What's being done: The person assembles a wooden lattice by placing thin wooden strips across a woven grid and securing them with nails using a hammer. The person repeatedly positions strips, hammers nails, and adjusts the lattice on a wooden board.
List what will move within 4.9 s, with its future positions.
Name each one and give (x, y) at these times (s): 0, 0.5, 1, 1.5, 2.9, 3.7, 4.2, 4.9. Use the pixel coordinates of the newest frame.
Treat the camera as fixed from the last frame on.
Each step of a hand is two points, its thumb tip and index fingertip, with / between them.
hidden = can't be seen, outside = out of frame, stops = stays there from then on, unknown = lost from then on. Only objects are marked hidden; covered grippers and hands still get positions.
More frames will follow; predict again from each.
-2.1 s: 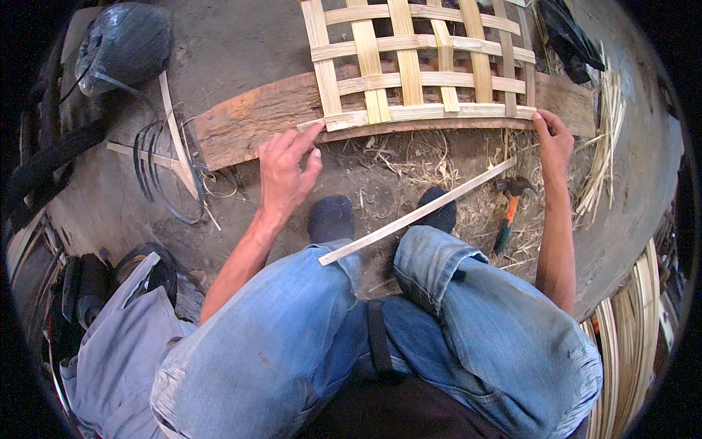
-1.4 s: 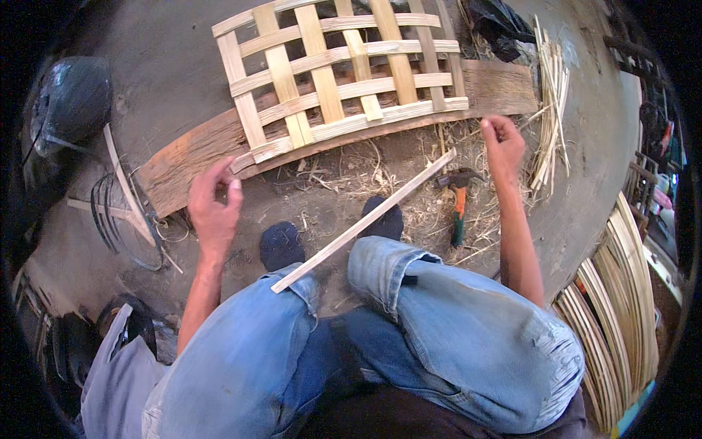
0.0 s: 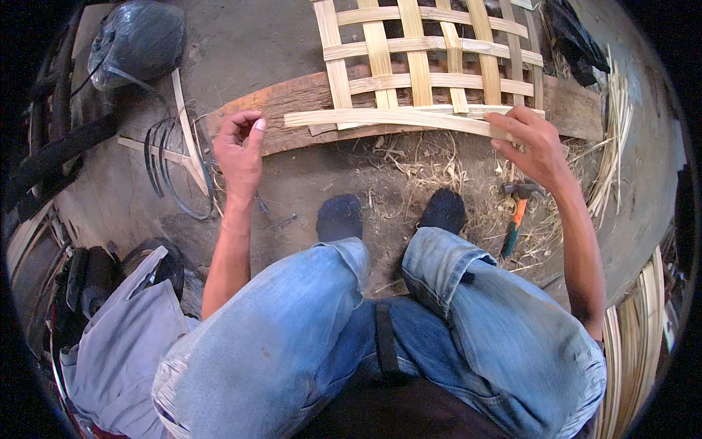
thin pale wooden strip: (411, 116) (398, 110) (415, 113) (428, 106) stops
left hand: (260, 120)/(256, 113) (253, 122)/(249, 115) (251, 121)/(247, 115) (269, 130)/(267, 112) (289, 142)/(292, 119) stops
right hand: (504, 141)/(491, 113) (486, 141)/(478, 119) (492, 130)/(478, 104) (537, 112)/(546, 97) (550, 120)/(551, 107) (557, 115)/(553, 113) stops

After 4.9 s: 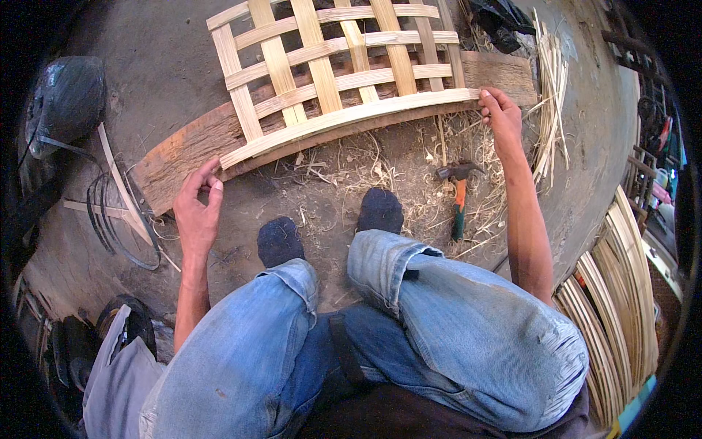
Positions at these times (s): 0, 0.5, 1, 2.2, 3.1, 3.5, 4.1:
left hand: (217, 184)/(214, 160) (215, 185)/(213, 160) (220, 184)/(214, 155) (221, 187)/(214, 158) (220, 187)/(214, 157) (219, 185)/(214, 158) (231, 158)/(227, 150)

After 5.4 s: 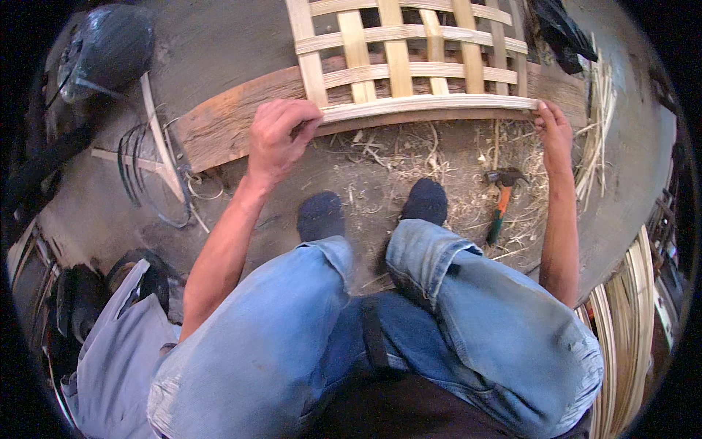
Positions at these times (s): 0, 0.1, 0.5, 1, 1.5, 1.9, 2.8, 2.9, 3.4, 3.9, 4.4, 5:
claw hammer with orange and green handle: (502, 200) (502, 200) (502, 200) (502, 200) (502, 200) (502, 200) (506, 189) (465, 153) (392, 132) (377, 137) (381, 132) (420, 98)
left hand: (316, 122)/(315, 115) (315, 122)/(314, 115) (314, 122)/(312, 116) (312, 122)/(310, 119) (314, 124)/(312, 121) (318, 121)/(312, 113) (329, 116)/(319, 103) (317, 118)/(303, 106) (325, 118)/(307, 105) (321, 123)/(307, 104) (324, 119)/(308, 103) (314, 120)/(307, 101)
right hand: (540, 104)/(536, 99) (538, 105)/(534, 100) (536, 104)/(534, 100) (532, 104)/(529, 103) (535, 105)/(532, 103) (545, 150)/(543, 145) (508, 205)/(510, 184) (473, 175)/(469, 145) (380, 145)/(384, 126) (365, 151)/(367, 129) (370, 148)/(370, 128) (405, 110)/(409, 102)

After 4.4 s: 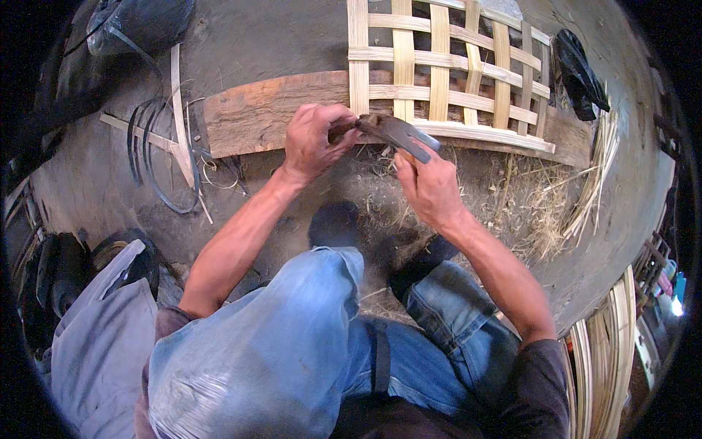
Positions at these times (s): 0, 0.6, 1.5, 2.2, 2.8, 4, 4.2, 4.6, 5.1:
claw hammer with orange and green handle: (407, 151) (450, 126) (577, 97) (467, 47) (406, 170) (396, 166) (405, 193) (382, 176) (391, 195)
left hand: (356, 130)/(348, 110) (347, 129)/(346, 108) (347, 131)/(346, 120) (347, 132)/(347, 121) (337, 131)/(337, 122) stops
right hand: (398, 165)/(400, 146) (439, 135)/(441, 128) (574, 78)/(561, 108) outside (393, 172)/(399, 172) (381, 174)/(387, 168) (379, 186)/(385, 177) (372, 177)/(378, 167) (370, 188)/(376, 179)

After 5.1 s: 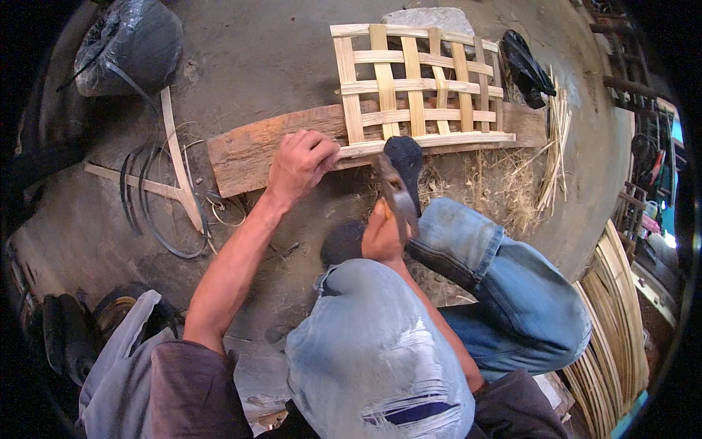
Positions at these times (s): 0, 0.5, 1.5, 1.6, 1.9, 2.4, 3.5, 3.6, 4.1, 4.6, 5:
claw hammer with orange and green handle: (392, 204) (397, 194) (383, 181) (390, 184) (397, 175) (383, 170) (477, 245) stops
left hand: (335, 156)/(332, 151) (333, 153)/(331, 149) (328, 161)/(328, 155) (330, 160)/(331, 154) (333, 156)/(333, 150) (332, 154)/(332, 148) (289, 99)/(295, 93) (298, 81)/(307, 76) (373, 186)/(381, 180) (370, 227)/(375, 220) (376, 231)/(380, 223)
right hand: (373, 202)/(375, 193) (382, 194)/(383, 188) (371, 186)/(372, 184) (375, 185)/(377, 183) (378, 175)/(379, 173) (370, 169)/(377, 167) (476, 236)/(479, 237) (517, 222)/(517, 222) (533, 195)/(534, 203) (534, 198)/(533, 199) (542, 101)/(540, 98)

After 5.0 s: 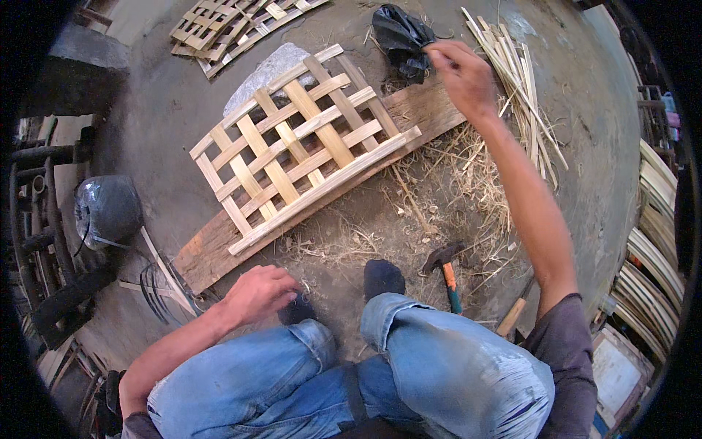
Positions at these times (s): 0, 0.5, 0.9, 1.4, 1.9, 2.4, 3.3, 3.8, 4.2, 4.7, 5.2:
small metal nail: hidden hidden hidden hidden hidden hidden hidden (330, 302) (326, 297) (298, 255) (279, 229)
left hand: (294, 299)/(299, 290) (289, 314)/(292, 305) (283, 313)/(287, 303) (285, 320)/(288, 309) (289, 318)/(292, 308) (291, 317)/(293, 307) (313, 308)/(312, 290) (322, 312)/(320, 300) (318, 305)/(315, 296) (294, 268)/(291, 257) (275, 237)/(272, 225)
right hand: (433, 64)/(434, 62) (423, 64)/(427, 65) (441, 39)/(443, 39) (439, 34)/(435, 22) (429, 31)/(425, 27) (433, 27)/(433, 25) (361, 245)/(367, 238) (332, 304)/(338, 297) (330, 297)/(332, 290) (333, 228)/(321, 220) (344, 207)/(341, 200)

